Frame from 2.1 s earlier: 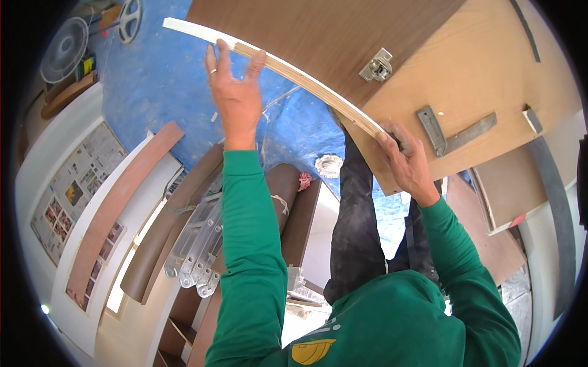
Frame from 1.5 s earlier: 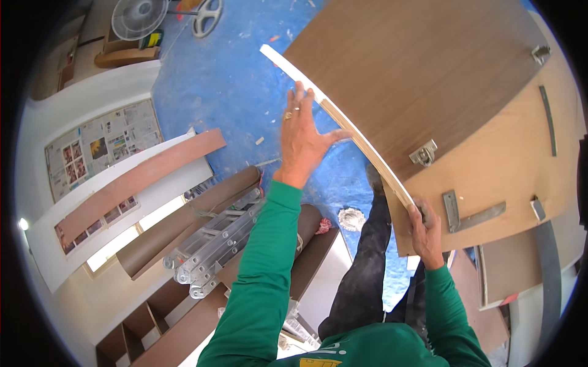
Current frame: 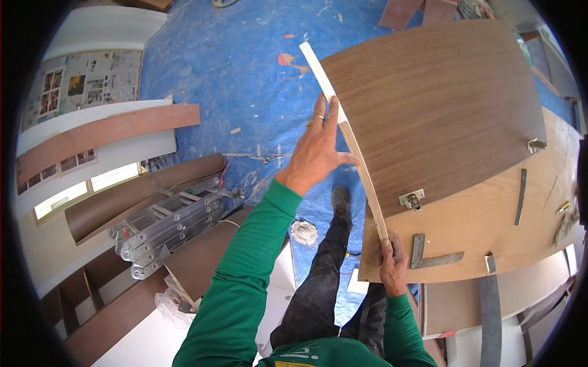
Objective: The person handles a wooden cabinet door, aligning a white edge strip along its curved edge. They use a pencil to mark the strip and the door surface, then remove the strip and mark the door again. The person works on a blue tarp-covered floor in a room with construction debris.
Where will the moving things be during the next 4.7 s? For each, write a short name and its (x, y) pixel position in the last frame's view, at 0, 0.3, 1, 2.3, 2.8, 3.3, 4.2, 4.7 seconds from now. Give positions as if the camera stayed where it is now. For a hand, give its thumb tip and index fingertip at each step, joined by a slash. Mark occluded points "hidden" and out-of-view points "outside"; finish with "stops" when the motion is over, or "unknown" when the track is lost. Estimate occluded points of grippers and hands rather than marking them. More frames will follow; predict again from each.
long white-faced wooden strip: (350, 138) (350, 137) (349, 139) (352, 156) (347, 141) (351, 139) (345, 127) (345, 126)
yellow pencil: hidden hidden hidden hidden hidden hidden (353, 78) (341, 70)
left hand: (357, 164)/(331, 99) (358, 165)/(330, 99) (358, 164)/(328, 99) (351, 160)/(327, 96) (351, 160)/(325, 97) (359, 167)/(333, 103) (363, 171)/(335, 110) (364, 170)/(335, 109)
right hand: (387, 240)/(380, 237) (386, 240)/(380, 239) (384, 240)/(380, 238) (382, 238)/(377, 236) (380, 237)/(375, 233) (382, 288)/(379, 282) (350, 79)/(347, 71) (339, 71)/(336, 64)

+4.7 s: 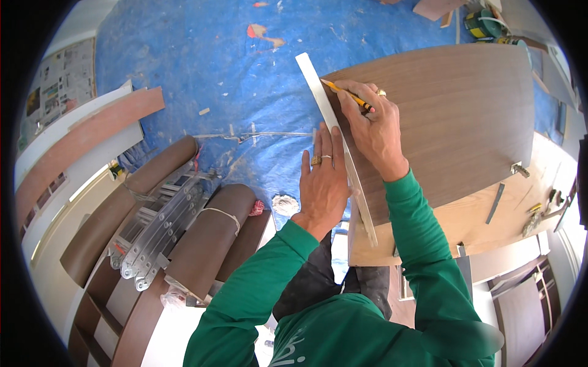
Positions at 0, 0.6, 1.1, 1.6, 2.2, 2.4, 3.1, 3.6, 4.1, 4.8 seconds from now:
yellow pencil: (347, 95) (354, 97) (365, 144) (379, 223) (354, 91) (343, 81) (382, 218) (392, 232) (350, 84) (375, 196)
left hand: (359, 189)/(332, 130) (358, 188)/(332, 130) (353, 182)/(332, 127) (352, 180)/(327, 121) (351, 181)/(330, 124) (353, 182)/(330, 126) (351, 180)/(329, 120) (350, 179)/(326, 120) (355, 181)/(333, 123) (352, 177)/(329, 120)
right hand: (344, 97)/(341, 85) (352, 106)/(346, 95) (362, 150)/(358, 139) (375, 225)/(378, 217) (356, 94)/(350, 88) (343, 81)/(335, 79) (379, 218)/(376, 211) (391, 231)/(388, 221) (350, 84)/(345, 79) (370, 197)/(369, 191)

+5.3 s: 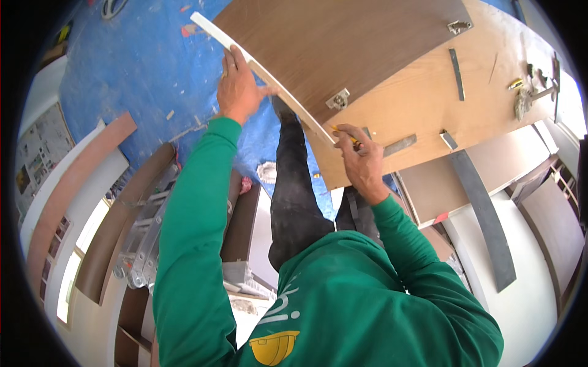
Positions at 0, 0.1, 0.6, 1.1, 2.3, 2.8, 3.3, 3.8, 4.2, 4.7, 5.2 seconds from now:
long white-faced wooden strip: (263, 72) (259, 71) (268, 69) (268, 70) (256, 90) (213, 163) (261, 202) (262, 197) (240, 140) (249, 85) (239, 97)
yellow pencil: (347, 137) (323, 114) (229, 10) (230, 17) (355, 90) (343, 88) (338, 90) (353, 85) (353, 90) (361, 95) (410, 129)
left hand: (276, 89)/(231, 46) (276, 89)/(231, 48) (283, 91)/(240, 49) (283, 87)/(239, 47) (249, 78)/(218, 62) (216, 162)/(204, 148) (262, 199)/(260, 191) (266, 195)/(266, 188) (241, 113)/(238, 125) (254, 55)/(240, 70) (247, 65)/(232, 79)
right hand: (340, 135)/(337, 129) (322, 115)/(319, 108) (228, 11)/(231, 13) (228, 19)/(229, 20) (337, 105)/(344, 95) (351, 108)/(345, 94) (350, 106)/(337, 94) (350, 110)/(349, 90) (344, 102)/(351, 99) (352, 110)/(357, 107) (388, 132)/(401, 121)

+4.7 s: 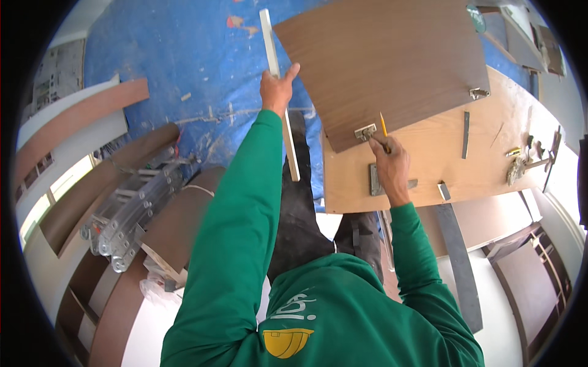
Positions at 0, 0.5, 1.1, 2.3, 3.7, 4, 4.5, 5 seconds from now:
long white-faced wooden strip: (279, 94) (267, 101) (395, 124) (442, 124) stops
yellow pencil: (385, 131) (414, 172) (418, 157) stops
left hand: (296, 67)/(276, 77) (286, 74)/(266, 83) (406, 144)/(402, 139) (236, 129)/(218, 121) (239, 130)/(223, 127) stops
right hand: (373, 143)/(377, 142) (394, 171)/(407, 163) (362, 196)/(365, 181) (323, 86)/(320, 90) (331, 33)/(335, 32) (333, 28)/(337, 27) (335, 33)/(340, 36) (334, 33)/(339, 36)

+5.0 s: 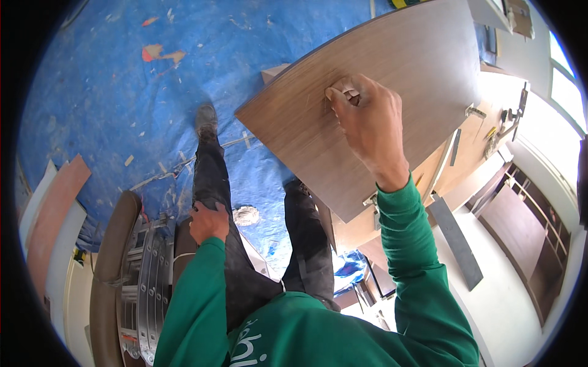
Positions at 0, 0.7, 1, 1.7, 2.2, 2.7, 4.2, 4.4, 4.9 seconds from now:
right hand: (336, 94)/(342, 98) (340, 70)/(348, 74) (340, 66)/(345, 69) (413, 212)/(415, 210) (318, 125)/(322, 120) (312, 105)/(316, 105) (310, 100)/(313, 99) (320, 100)/(321, 92) (326, 119)/(315, 97)

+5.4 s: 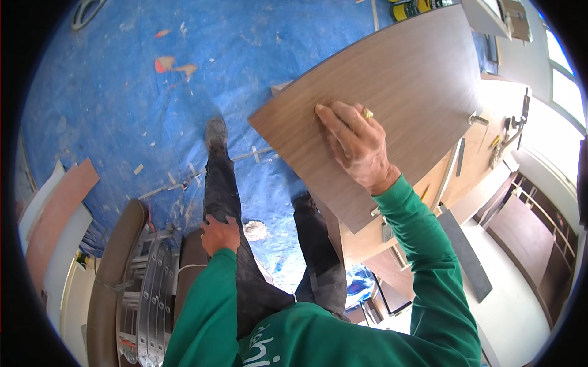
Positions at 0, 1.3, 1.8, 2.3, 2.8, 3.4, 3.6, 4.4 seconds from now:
yellow pencil: (424, 192) (422, 192) (429, 167) (360, 128) (352, 125) stops
right hand: (331, 134)/(323, 113) (418, 202)/(425, 199) (431, 186)/(430, 163) (351, 124)/(348, 119) (336, 123)/(340, 115) stops

